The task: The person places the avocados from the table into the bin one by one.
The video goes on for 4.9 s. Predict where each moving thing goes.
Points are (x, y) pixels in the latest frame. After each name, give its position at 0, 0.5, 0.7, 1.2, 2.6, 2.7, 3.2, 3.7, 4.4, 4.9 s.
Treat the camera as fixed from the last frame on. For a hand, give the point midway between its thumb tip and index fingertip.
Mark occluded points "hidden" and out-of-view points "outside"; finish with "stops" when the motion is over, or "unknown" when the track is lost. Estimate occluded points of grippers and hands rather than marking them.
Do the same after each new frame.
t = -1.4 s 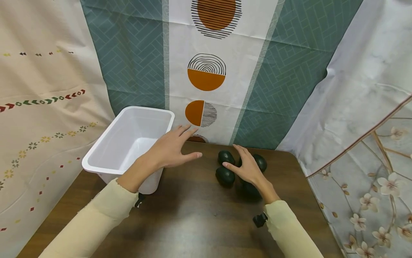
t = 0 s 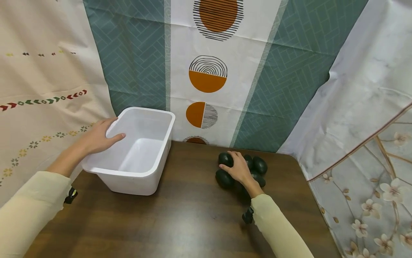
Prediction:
dark green avocado: (226, 160) (226, 160) (224, 160) (223, 161) (223, 160) (223, 160) (222, 160) (220, 160) (214, 157) (207, 153)
left hand: (117, 126) (101, 131) (103, 135) (104, 139) (103, 138) (103, 138) stops
right hand: (222, 158) (221, 158) (221, 158) (220, 160) (221, 159) (221, 159) (220, 159) (218, 159) (211, 157) (204, 153)

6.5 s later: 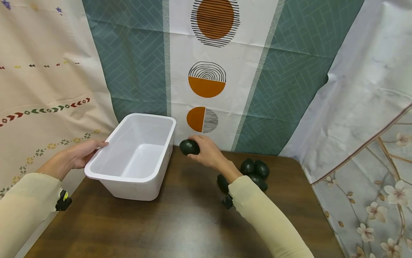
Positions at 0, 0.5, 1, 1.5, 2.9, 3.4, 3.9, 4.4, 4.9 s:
dark green avocado: (189, 148) (183, 147) (174, 147) (166, 147) (144, 151) (142, 145) (145, 140) (146, 142) (149, 143)
right hand: (185, 147) (178, 146) (171, 147) (162, 147) (140, 151) (140, 144) (144, 140) (146, 141) (147, 142)

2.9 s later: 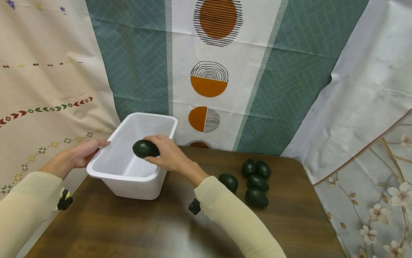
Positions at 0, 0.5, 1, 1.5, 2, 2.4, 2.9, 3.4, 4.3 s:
dark green avocado: (145, 150) (144, 144) (147, 140) (148, 141) (150, 143) (150, 142) (151, 143) (149, 144) (146, 175)
right hand: (142, 150) (141, 144) (145, 139) (147, 140) (149, 141) (150, 142) (150, 142) (149, 142) (158, 147)

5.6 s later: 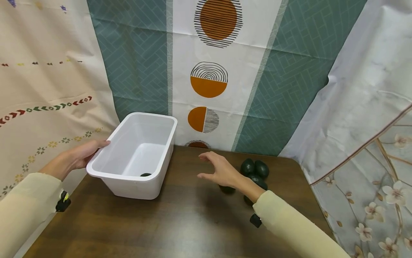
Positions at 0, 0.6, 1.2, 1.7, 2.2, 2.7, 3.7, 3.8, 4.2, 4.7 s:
right hand: (197, 167) (211, 171) (219, 175) (222, 179) stops

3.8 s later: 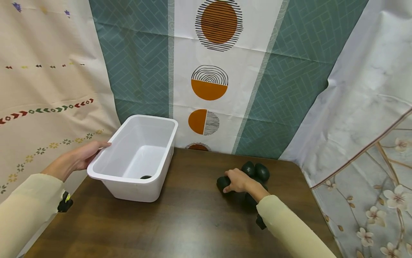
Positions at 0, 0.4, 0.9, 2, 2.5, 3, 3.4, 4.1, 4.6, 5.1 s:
dark green avocado: (224, 184) (224, 184) (224, 183) (216, 181) (207, 174) (199, 173) (195, 172) (190, 171) (188, 168) (188, 164)
right hand: (222, 184) (222, 185) (222, 183) (214, 180) (205, 175) (197, 174) (192, 173) (187, 172) (184, 168) (184, 164)

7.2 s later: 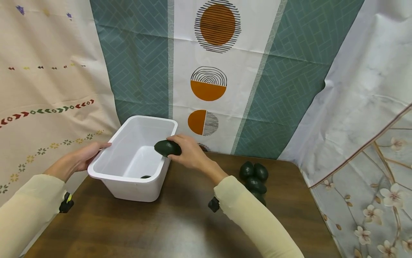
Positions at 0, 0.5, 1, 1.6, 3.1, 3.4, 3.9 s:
dark green avocado: (167, 148) (159, 151) (150, 154) (143, 158) (148, 142) (151, 140) (154, 144)
right hand: (165, 148) (156, 150) (148, 154) (141, 159) (148, 142) (151, 141) (154, 143)

